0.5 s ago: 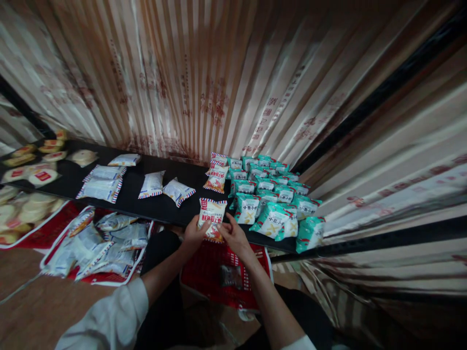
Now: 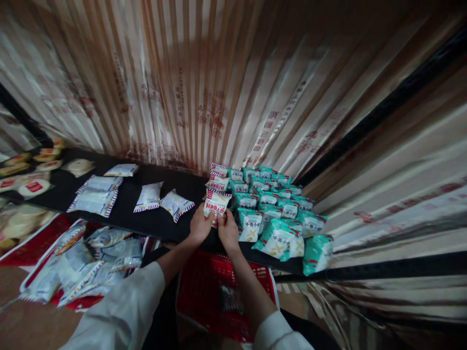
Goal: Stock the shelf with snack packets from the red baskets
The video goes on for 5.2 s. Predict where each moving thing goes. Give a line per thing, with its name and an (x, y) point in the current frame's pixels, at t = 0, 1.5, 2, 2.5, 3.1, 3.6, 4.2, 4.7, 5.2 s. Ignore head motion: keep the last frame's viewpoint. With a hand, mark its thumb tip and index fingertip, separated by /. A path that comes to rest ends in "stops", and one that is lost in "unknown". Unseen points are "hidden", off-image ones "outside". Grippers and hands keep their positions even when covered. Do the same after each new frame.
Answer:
teal and white snack packet: (231, 298) (232, 296) (228, 290) (225, 284) (251, 292) (309, 291) (313, 269) (313, 266) (302, 256)
left hand: (212, 212)/(207, 205) (234, 293)/(236, 297) unknown
right hand: (221, 215)/(224, 208) (244, 289)/(239, 283) unknown

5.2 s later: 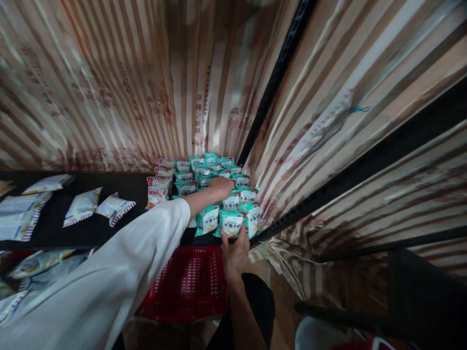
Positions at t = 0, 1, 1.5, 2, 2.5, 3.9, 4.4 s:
teal and white snack packet: (231, 225) (231, 224) (230, 221) (230, 224) (227, 221) (226, 215) (226, 216)
left hand: (227, 190)/(228, 192) (206, 221)/(213, 203) (208, 222)/(213, 204) (206, 229)/(210, 214) (204, 240)/(212, 230) (226, 243)/(234, 235) (226, 245)/(234, 237)
right hand: (226, 231)/(244, 223) (225, 230)/(244, 223) (221, 228)/(241, 222) (220, 230)/(243, 221) (220, 229)/(239, 219) (242, 218)/(251, 203) (243, 223)/(254, 207)

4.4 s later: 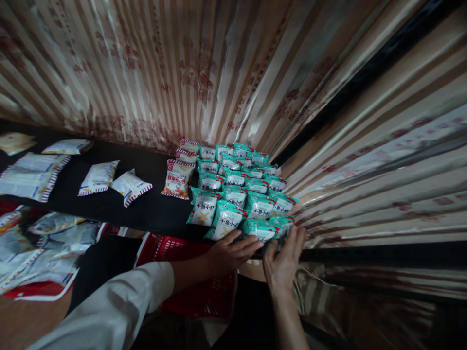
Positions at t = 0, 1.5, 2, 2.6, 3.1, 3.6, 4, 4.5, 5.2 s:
teal and white snack packet: (204, 207) (198, 207) (195, 206) (192, 211) (194, 206) (202, 205) stops
left hand: (246, 258)/(258, 251) (199, 221)/(194, 200) (195, 220)/(190, 199) (189, 226)/(185, 205) (190, 220)/(186, 200) (200, 220)/(195, 197) (199, 221)/(196, 200) (198, 223)/(198, 207) (199, 226)/(204, 212)
right hand: (275, 240)/(294, 225) (211, 235)/(233, 220) (212, 227)/(239, 214) (212, 228)/(233, 213) (214, 229)/(233, 215) (214, 227)/(233, 214) (215, 230)/(235, 218) (218, 232)/(232, 219) (243, 257)/(261, 244)

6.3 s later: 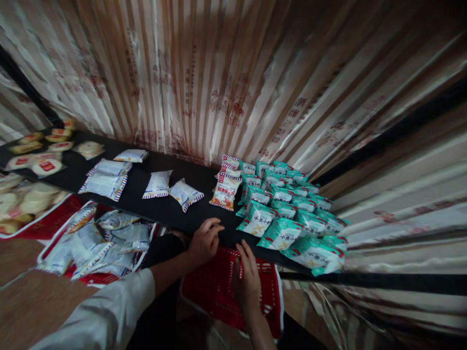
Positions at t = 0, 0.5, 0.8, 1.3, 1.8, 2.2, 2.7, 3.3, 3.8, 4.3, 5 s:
white snack packet with striped edges: (185, 194) (185, 191) (192, 199) (199, 212) (220, 207) (228, 204) (228, 202) (230, 205) stops
left hand: (214, 236)/(225, 230) (187, 206)/(192, 193) (184, 211)/(193, 199) (192, 203)/(195, 196) (214, 199)/(215, 200) (222, 197)/(221, 196) (216, 207)/(214, 195) (219, 212)/(220, 201) (220, 214)/(221, 203) (214, 201)/(214, 192) (213, 186)/(218, 183)
right hand: (239, 260)/(236, 245) (208, 231)/(205, 223) (205, 220)/(208, 209) (199, 219)/(203, 210) (219, 219)/(232, 209) (221, 218)/(233, 207) (219, 226)/(225, 212) (219, 233)/(225, 218) (222, 242)/(224, 226) (223, 234)/(225, 219) (224, 230)/(227, 216)

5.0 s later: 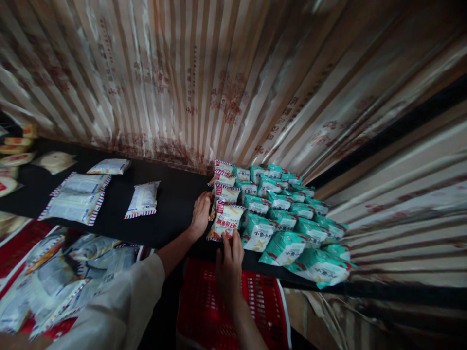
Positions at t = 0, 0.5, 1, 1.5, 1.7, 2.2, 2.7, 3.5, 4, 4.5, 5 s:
white snack packet with striped edges: (143, 199) (143, 199) (143, 199) (143, 199) (143, 199) (147, 197) (161, 228) (156, 272) (191, 260) (214, 240) (226, 238)
left hand: (206, 198)/(211, 193) (211, 189)/(217, 185) (212, 171)/(215, 172) (209, 178)/(214, 176) (200, 188)/(201, 181) (152, 218)/(152, 200) (145, 245)/(159, 226) (139, 276)/(157, 253) (180, 232)/(185, 231) (207, 248)/(207, 234) (219, 242)/(217, 228)
right hand: (222, 250)/(224, 233) (224, 250)/(224, 233) (224, 250)/(225, 234) (223, 250)/(224, 233) (222, 251)/(222, 235) (193, 250)/(193, 234) (184, 259)/(190, 237) (165, 290)/(173, 262) (196, 275)/(197, 262) (218, 263)/(229, 247) (237, 267)/(240, 253)

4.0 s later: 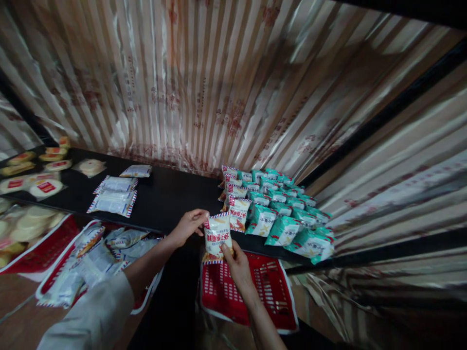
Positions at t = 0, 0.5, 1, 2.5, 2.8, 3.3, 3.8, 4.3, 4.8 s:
white snack packet with striped edges: (217, 237) (231, 226) (240, 225) stops
white snack packet with striped edges: (111, 202) (111, 202) (111, 202) (111, 202) (111, 202) (111, 202) (113, 200) (126, 204) (144, 207)
left hand: (211, 214)/(210, 217) (227, 230)/(225, 221) (234, 228)/(232, 217) (229, 245)/(229, 233) (230, 246)/(232, 235) (210, 232)/(216, 223) (137, 202)/(128, 188) (127, 218)/(129, 195) (122, 193)/(141, 194)
right hand: (224, 245)/(221, 240) (237, 240)/(243, 230) (250, 245)/(251, 236) (254, 258)/(251, 247) (248, 255)/(246, 243) (231, 257)/(230, 244) (207, 239)/(205, 229) (175, 228)/(174, 220) (150, 212)/(157, 202)

